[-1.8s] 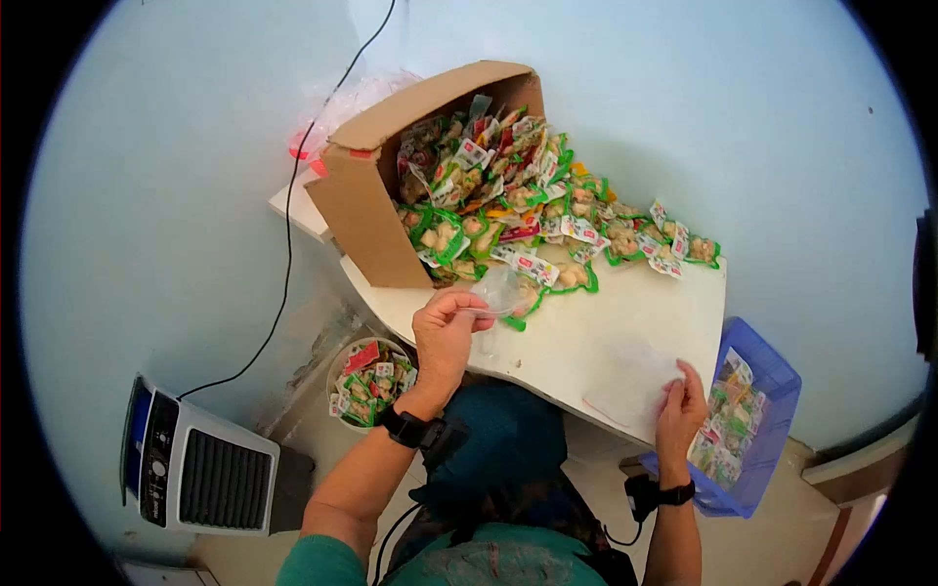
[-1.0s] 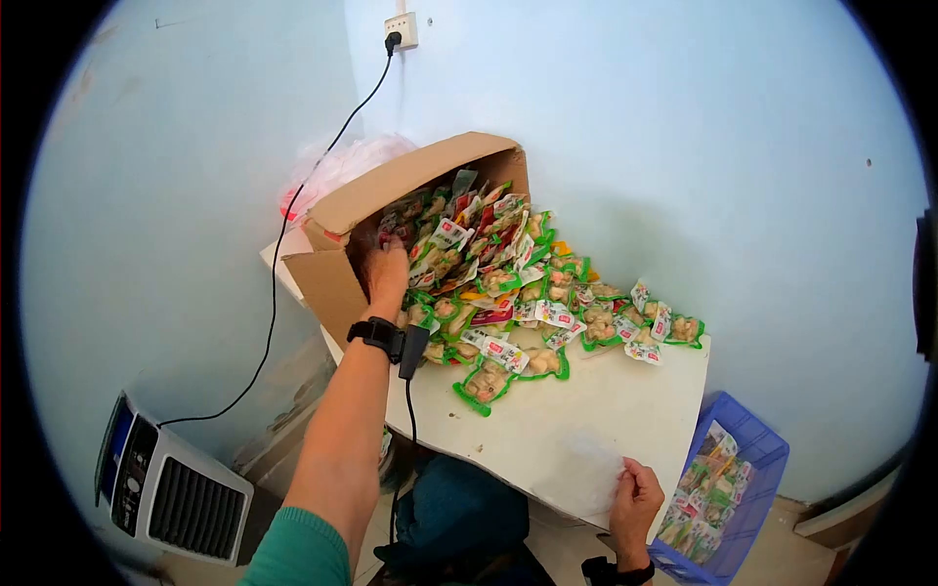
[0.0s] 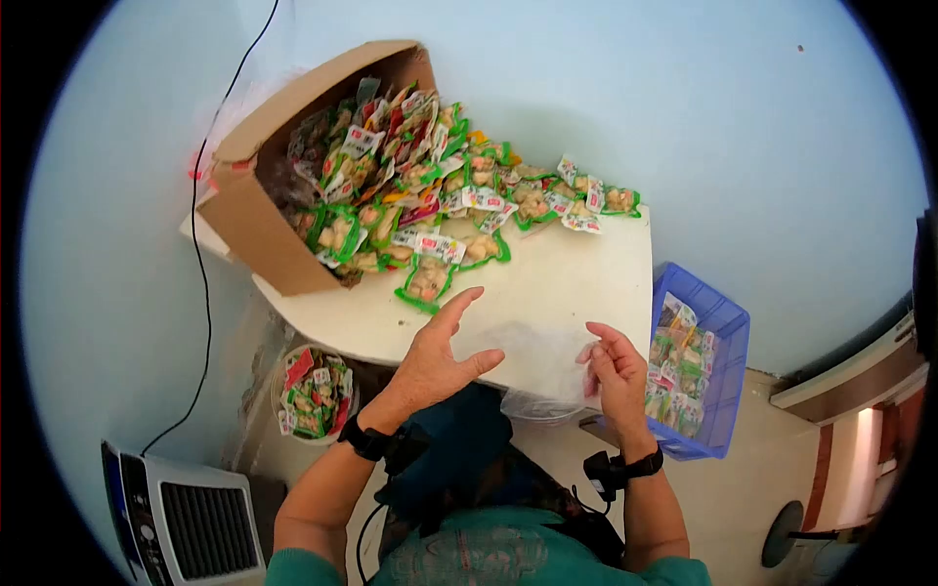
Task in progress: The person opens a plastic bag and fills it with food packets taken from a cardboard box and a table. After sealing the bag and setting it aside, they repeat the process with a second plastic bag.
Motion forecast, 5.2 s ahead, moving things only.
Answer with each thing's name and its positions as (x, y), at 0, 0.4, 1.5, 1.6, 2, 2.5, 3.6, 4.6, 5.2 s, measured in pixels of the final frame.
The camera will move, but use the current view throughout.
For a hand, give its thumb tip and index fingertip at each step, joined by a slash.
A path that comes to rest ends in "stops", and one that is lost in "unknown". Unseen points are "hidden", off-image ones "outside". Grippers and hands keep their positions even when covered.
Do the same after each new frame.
clear zip bag: (539, 371) (516, 410) (497, 374) (492, 379) (485, 384) (481, 379) (489, 364) (466, 356) (443, 362)
left hand: (497, 349)/(475, 290) (462, 367)/(468, 366) (412, 338)/(423, 339) (405, 333)/(417, 337) (399, 327)/(415, 334) (383, 330)/(412, 333) (393, 358)/(397, 328) (365, 336)/(375, 326) (379, 334)/(375, 316)
right hand: (594, 348)/(586, 327) (550, 381)/(545, 351) (585, 343)/(583, 347) (585, 345)/(583, 350) (588, 351)/(588, 353) (593, 349)/(592, 352) (608, 343)/(605, 349) (551, 420)/(543, 422) (531, 417)/(520, 412)

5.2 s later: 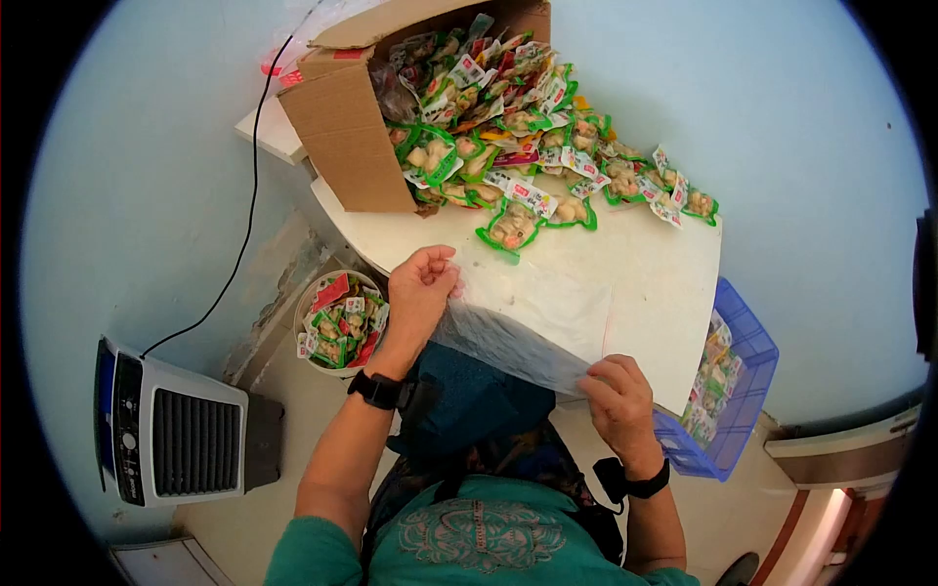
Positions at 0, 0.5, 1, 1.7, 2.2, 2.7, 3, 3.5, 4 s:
clear zip bag: (520, 315) (496, 295) (483, 279) (492, 277) (511, 287) (528, 288) stops
green-edged food packet: (516, 220) (516, 220) (516, 220) (589, 216) (675, 338) (657, 352) (655, 344) (664, 327) (664, 327)
left hand: (454, 271)/(453, 252) (513, 319)/(511, 294) (558, 386)/(543, 337) (538, 355)/(544, 343) (573, 348)/(569, 341) (571, 342)/(570, 341) (579, 339)/(577, 335) (581, 349)/(581, 341) (575, 352)/(570, 347)
right hand: (594, 391)/(589, 383) (539, 378)/(533, 357) (534, 220)/(548, 180) (603, 207)/(606, 204) (702, 346)/(701, 333) (678, 355)/(676, 341) (673, 350)/(672, 336) (646, 351)/(652, 342) (601, 332)/(587, 347)

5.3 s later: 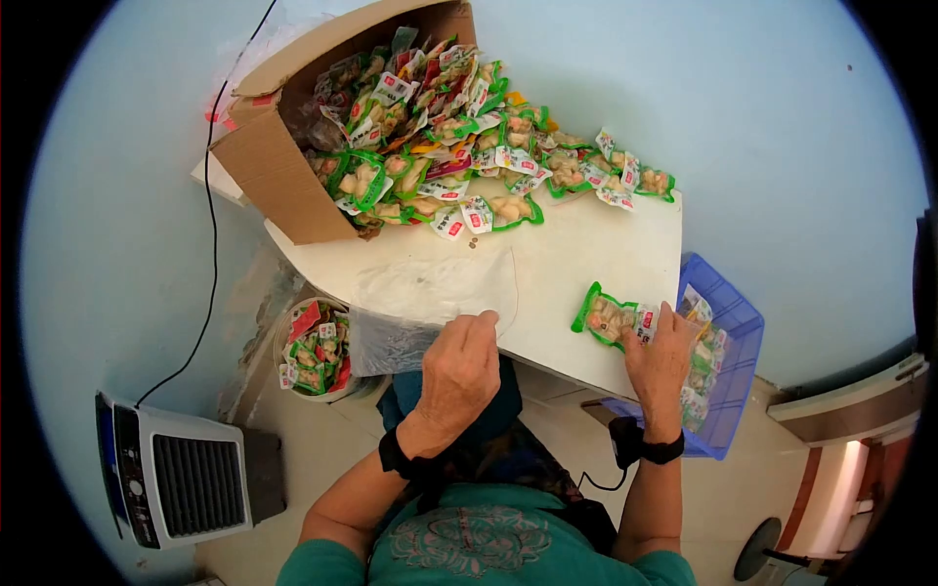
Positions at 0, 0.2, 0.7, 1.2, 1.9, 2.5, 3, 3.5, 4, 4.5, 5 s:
clear zip bag: (431, 308) (431, 309) (481, 291) (483, 292) (484, 293) (482, 292) (502, 298) (488, 283) (463, 282) (452, 275) (458, 275)
green-edged food packet: (614, 319) (614, 319) (630, 321) (636, 312) (612, 330) (602, 332) (555, 329) (487, 289) (443, 290) (444, 281) (425, 274)
left hand: (489, 331)/(494, 317) (492, 333)/(499, 312) (533, 331)/(542, 319) (537, 327)/(545, 313) (536, 338)/(547, 324) (539, 338)/(544, 327) (561, 365)/(576, 348) (537, 362)/(546, 348) (515, 359)/(518, 347) (504, 353)/(508, 339) (499, 341)/(504, 323)
right hand: (632, 333)/(665, 306) (627, 334)/(657, 313) (636, 335)/(646, 327) (645, 343)/(648, 319) (619, 356)/(644, 338) (615, 349)/(626, 324) (589, 348)/(579, 331) (526, 325)/(514, 303) (478, 314)/(471, 305) (479, 304)/(478, 276) (498, 302)/(489, 288)

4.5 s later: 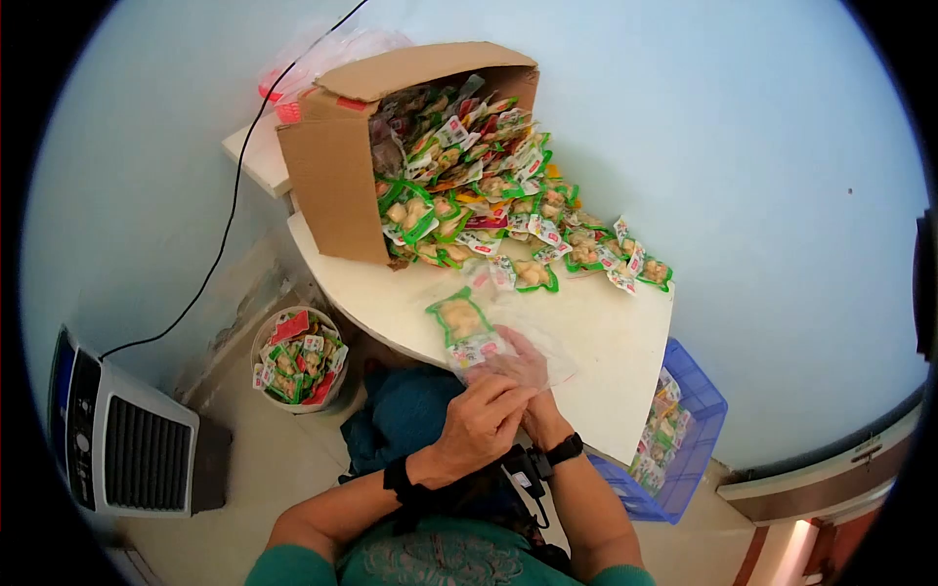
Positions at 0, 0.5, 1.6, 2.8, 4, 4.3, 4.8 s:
pink and white food packet: (487, 221) (487, 221) (487, 221) (611, 329) (558, 402) (515, 346) (495, 314)
left hand: (522, 402)/(532, 390) (521, 390)/(530, 376) (528, 398)/(536, 388) (522, 393)/(529, 385) (536, 392)/(548, 378) (539, 393)/(552, 376) (533, 392)/(540, 377)
right hand: (490, 354)/(492, 328) (517, 356)/(505, 342) (545, 247)/(542, 254) (645, 329)/(643, 320) (582, 392)/(567, 380) (551, 371)/(537, 348) (516, 339)/(507, 315)

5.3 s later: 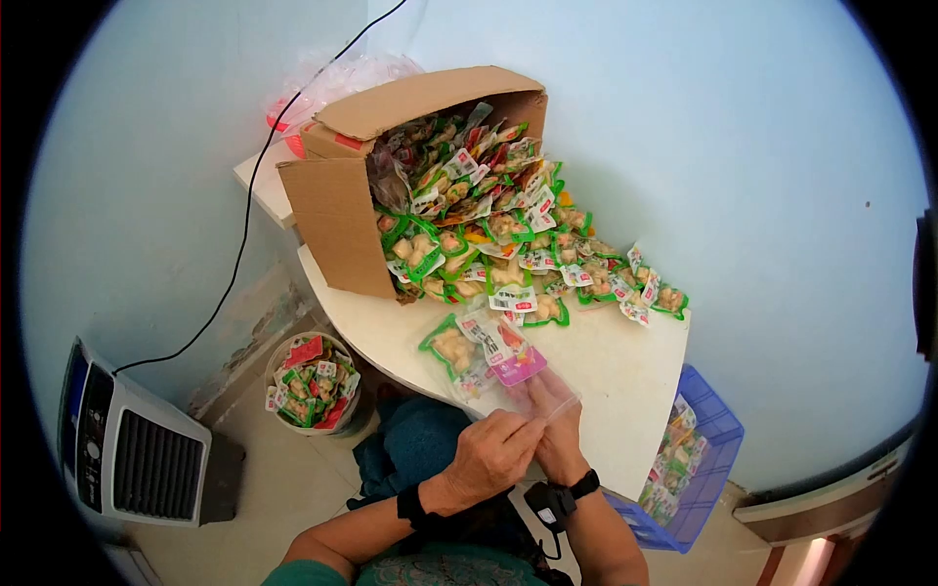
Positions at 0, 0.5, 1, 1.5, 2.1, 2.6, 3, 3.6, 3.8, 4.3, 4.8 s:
lime-bordered food packet with barcode: (509, 284) (509, 284) (508, 284) (530, 293) (556, 413) (607, 441) (601, 468) (543, 439) (536, 420) (541, 417) (477, 368)
left hand: (535, 435)/(541, 422) (530, 434)/(536, 423) (535, 455)/(532, 434) (515, 424)/(508, 403) (542, 435)/(547, 428) (564, 470)/(554, 453) (524, 465)/(526, 445) (528, 447)/(531, 443) (517, 444)/(525, 439) stops
right hand: (532, 374)/(527, 357) (597, 349)/(592, 353) (524, 289)/(544, 289) (554, 293)/(556, 297) (600, 432)/(602, 420) (635, 469)/(632, 477) (631, 490)/(625, 483) (578, 462)/(566, 453) (577, 442)/(564, 434) (581, 440)/(566, 428) (512, 399)/(501, 384)

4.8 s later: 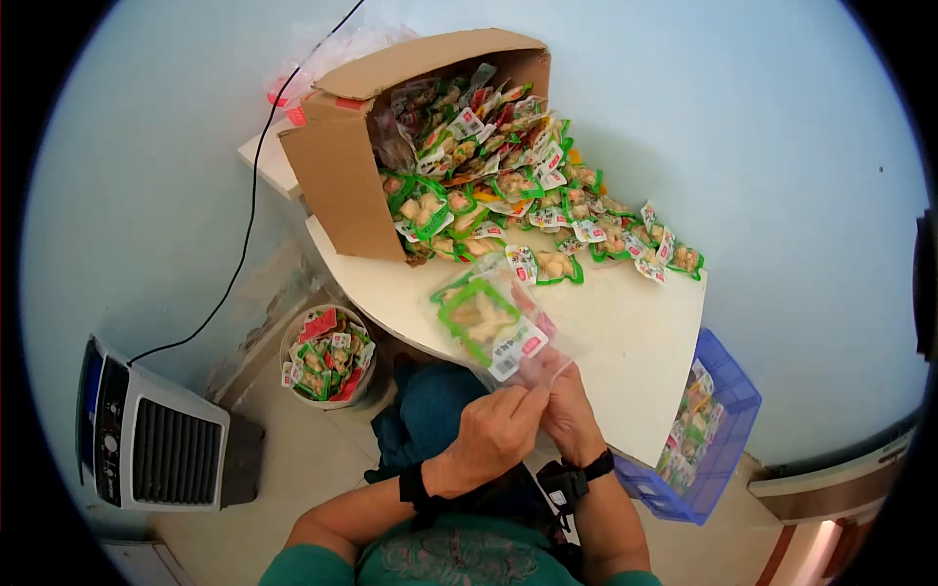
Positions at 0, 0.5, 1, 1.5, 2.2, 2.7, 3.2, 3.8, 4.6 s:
lime-bordered food packet with barcode: (490, 327) (469, 318) stops
red food packet: hidden hidden hidden hidden hidden hidden (617, 223) (616, 242) (619, 253)
right hand: (526, 357)/(514, 342) (498, 350)/(493, 338) (516, 359)/(509, 350) (624, 333)/(614, 332) (628, 282)/(625, 282) (628, 231)/(629, 230) (613, 243)/(616, 246) (627, 252)/(626, 253) (638, 269)/(629, 254)

